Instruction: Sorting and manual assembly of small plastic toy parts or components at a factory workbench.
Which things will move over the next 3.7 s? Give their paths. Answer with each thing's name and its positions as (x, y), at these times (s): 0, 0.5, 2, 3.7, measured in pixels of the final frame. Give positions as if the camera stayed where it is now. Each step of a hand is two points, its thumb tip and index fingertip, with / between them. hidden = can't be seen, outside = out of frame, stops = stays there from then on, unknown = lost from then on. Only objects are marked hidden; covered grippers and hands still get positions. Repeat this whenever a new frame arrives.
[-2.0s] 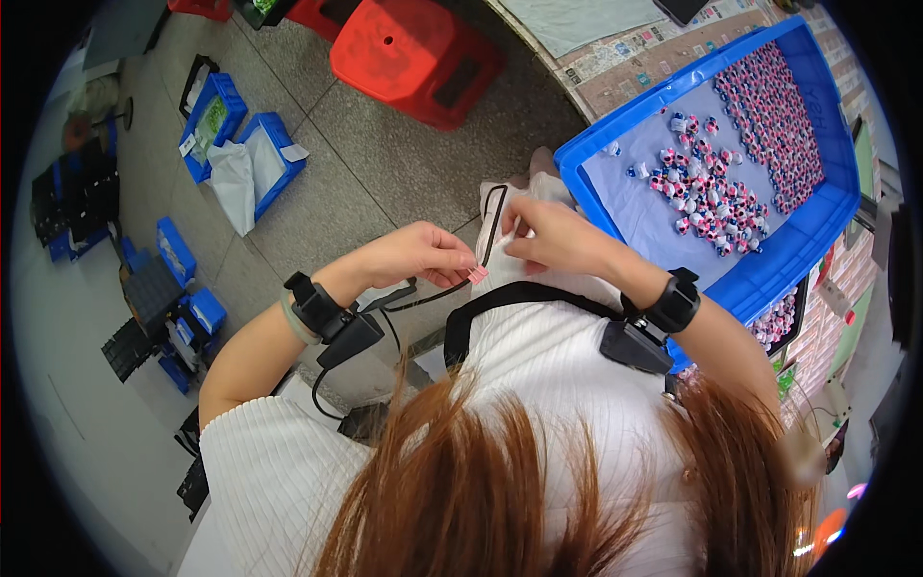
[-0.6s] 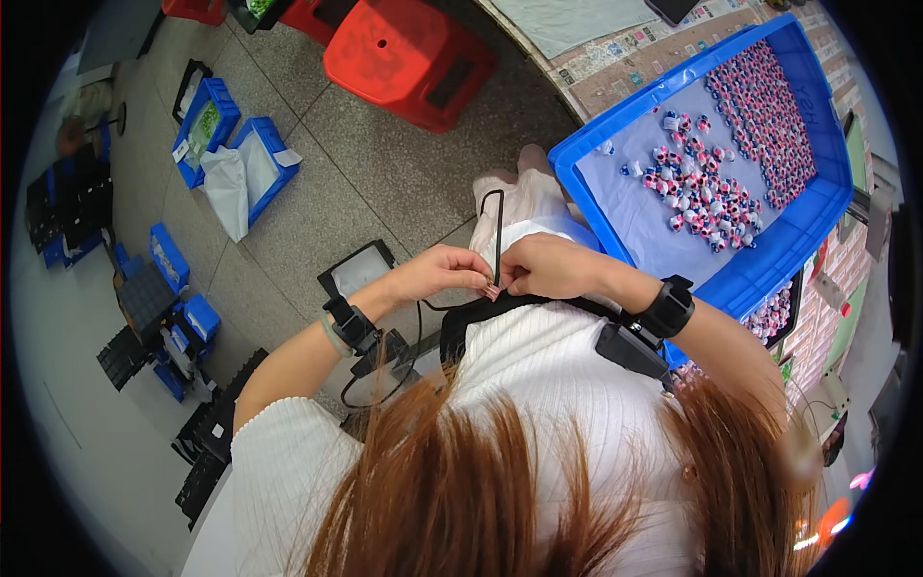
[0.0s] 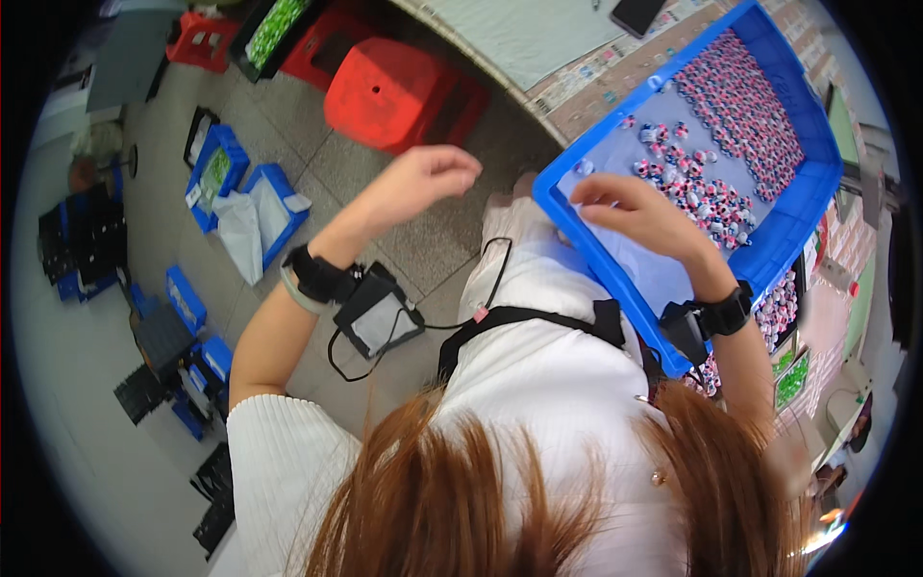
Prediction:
left hand: (476, 185)/(483, 177) (742, 140)/(733, 136) (695, 145)/(713, 135) (733, 208)/(738, 206)
right hand: (592, 215)/(583, 206) (761, 256)/(766, 250) (715, 201)/(715, 195) (737, 225)/(742, 222)

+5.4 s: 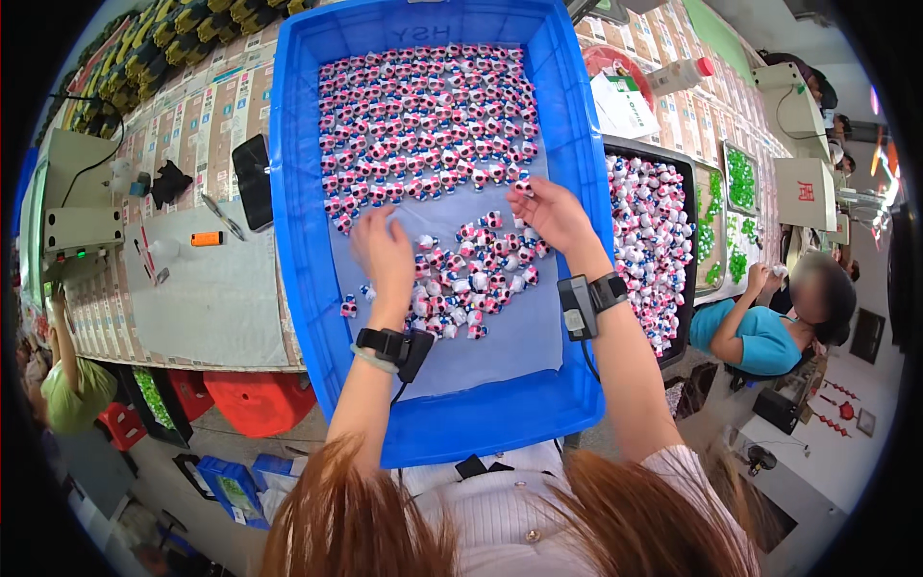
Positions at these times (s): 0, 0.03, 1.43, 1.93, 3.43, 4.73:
pink, white and blue toy figure: hidden hidden (380, 233) (358, 223) stops
left hand: (400, 223)/(397, 207) (390, 226)/(387, 211) (356, 237)/(347, 222) (360, 242)/(356, 230) (422, 247)/(421, 222) (451, 202)/(460, 190)
right hand: (529, 181)/(521, 178) (531, 178)/(522, 175) (378, 243)/(378, 229) (388, 205)/(395, 194) (468, 230)/(461, 215) (470, 205)/(469, 188)

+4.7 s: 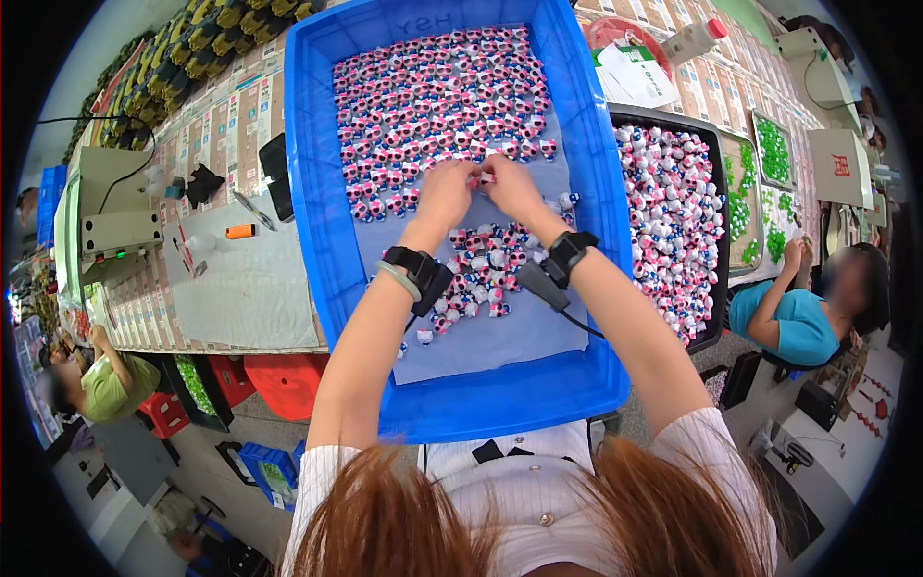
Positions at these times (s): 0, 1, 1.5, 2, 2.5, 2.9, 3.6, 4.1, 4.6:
pink, white and blue toy figure: hidden (534, 178) (519, 174) (516, 173) hidden hidden hidden hidden hidden
pink, white and blue toy figure: hidden hidden hidden hidden (556, 186) (551, 166) (533, 171) hidden hidden
left hand: (466, 183)/(475, 172) (519, 223)/(516, 206) (520, 196)/(515, 188) (534, 230)/(525, 221) (529, 185)/(528, 166) (529, 179)/(529, 163) (485, 194)/(470, 184) (481, 186)/(481, 165) (489, 176)/(488, 159)
right hand: (486, 185)/(484, 170) (529, 188)/(536, 174) (538, 174)/(543, 170) (546, 209)/(547, 206) (548, 193)/(551, 178) (552, 177)/(554, 155) (560, 186)/(562, 175) (541, 173)/(542, 157) (519, 200)/(509, 187)

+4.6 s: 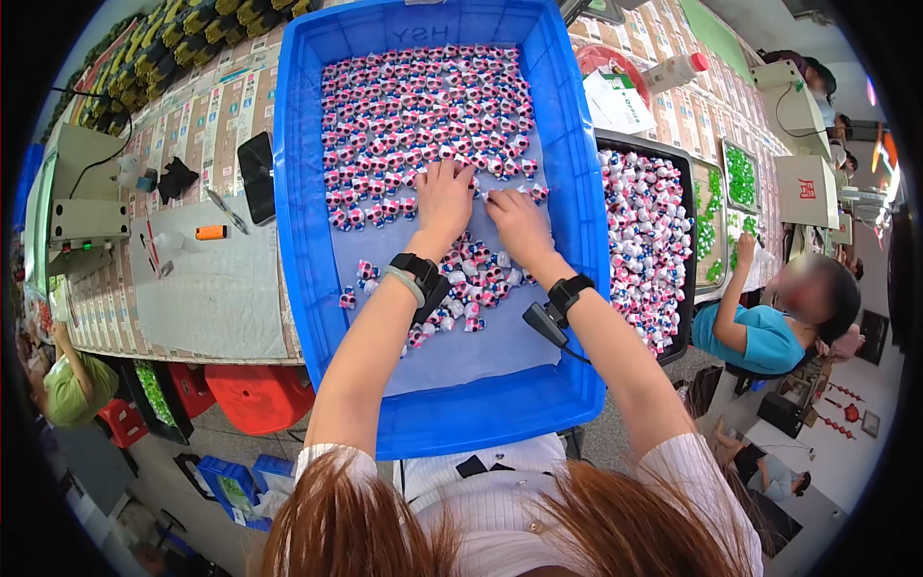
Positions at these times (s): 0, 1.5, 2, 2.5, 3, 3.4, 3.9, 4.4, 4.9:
pink, white and blue toy figure: hidden hidden (385, 241) (364, 237) hidden hidden hidden hidden hidden
pink, white and blue toy figure: hidden hidden hidden hidden (421, 234) (395, 221) (399, 226) hidden hidden
pink, white and blue toy figure: hidden hidden hidden hidden hidden hidden (463, 233) (433, 216) hidden
left hand: (470, 192)/(471, 175) (373, 270)/(373, 258) (362, 252)/(359, 240) (369, 292)/(363, 277) (392, 251)/(391, 232) (376, 238)/(380, 217) (450, 261)/(457, 249) (416, 230)/(412, 219) (420, 232)/(409, 218)
right hand: (499, 217)/(490, 204) (440, 251)/(435, 240) (392, 245)/(389, 231) (389, 280)/(381, 268) (413, 245)/(410, 225) (390, 229)/(407, 221) (466, 239)/(457, 228) (434, 223)/(441, 209) (448, 212)/(450, 201)

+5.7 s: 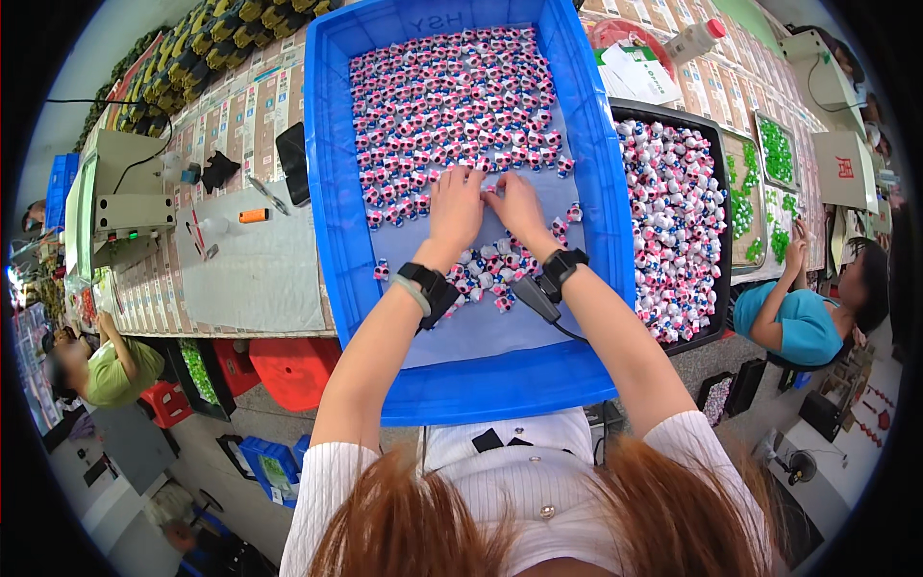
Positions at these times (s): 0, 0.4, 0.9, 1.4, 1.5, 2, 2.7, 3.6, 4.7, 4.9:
pink, white and blue toy figure: hidden hidden hidden hidden (525, 209) (522, 190) (544, 189) stops
left hand: (479, 198)/(480, 180) (516, 236)/(517, 224) (506, 196)/(500, 180) (540, 224)/(537, 208) (534, 217)/(529, 200) (535, 202)/(528, 181) (492, 218)/(489, 204) (488, 224)/(490, 211) (402, 253)/(403, 244) (403, 246)/(394, 244)
right hand: (491, 193)/(506, 184) (537, 231)/(535, 220) (517, 184)/(533, 178) (558, 216)/(563, 204) (559, 215)/(564, 202) (550, 207)/(551, 191) (566, 230)/(562, 210) (509, 215)/(505, 204) (419, 226)/(414, 224) (422, 235)/(421, 222)

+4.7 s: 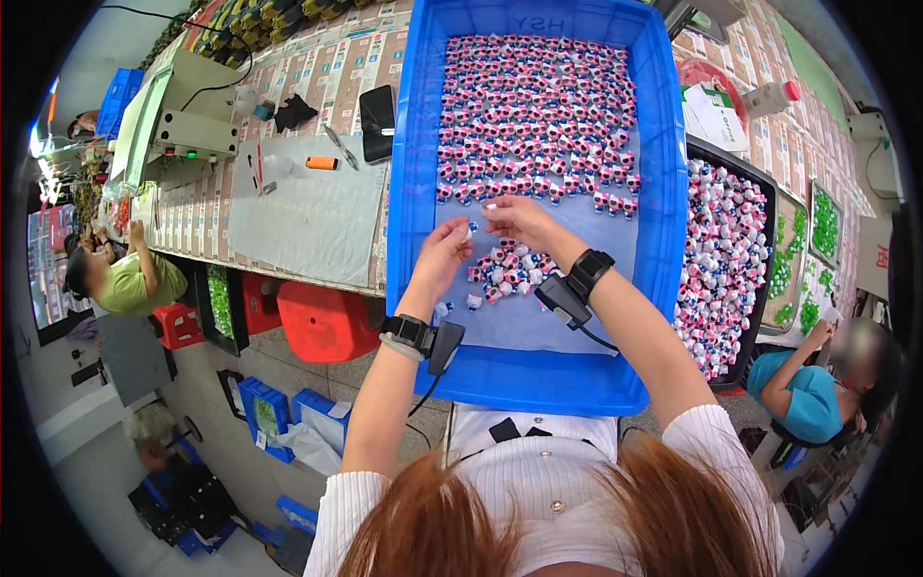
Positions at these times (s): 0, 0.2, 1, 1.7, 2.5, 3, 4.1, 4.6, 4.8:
pink, white and blue toy figure: (470, 226) (452, 225) (446, 212) stops
pink, white and blue toy figure: (492, 208) (494, 213) (461, 213) stops
pink, white and blue toy figure: hidden hidden (488, 248) (481, 212) (473, 211) stops
pink, white and blue toy figure: hidden hidden hidden hidden hidden hidden (566, 234) (564, 213) (573, 220)
left hand: (466, 231)/(467, 223) (465, 226)/(457, 221) (484, 248)/(479, 236) (478, 220)/(480, 202) (522, 231)/(521, 219) (525, 234)/(531, 222) (534, 227)/(539, 219) (544, 227)/(547, 211) (544, 230)/(549, 215)
right hand: (487, 209)/(482, 207) (487, 220)/(488, 207) (527, 227)/(530, 210) (497, 214)/(501, 206) (544, 231)/(544, 214) (548, 226)/(554, 210) (565, 233)/(565, 223) (565, 220)/(568, 210) (571, 228)/(575, 217)

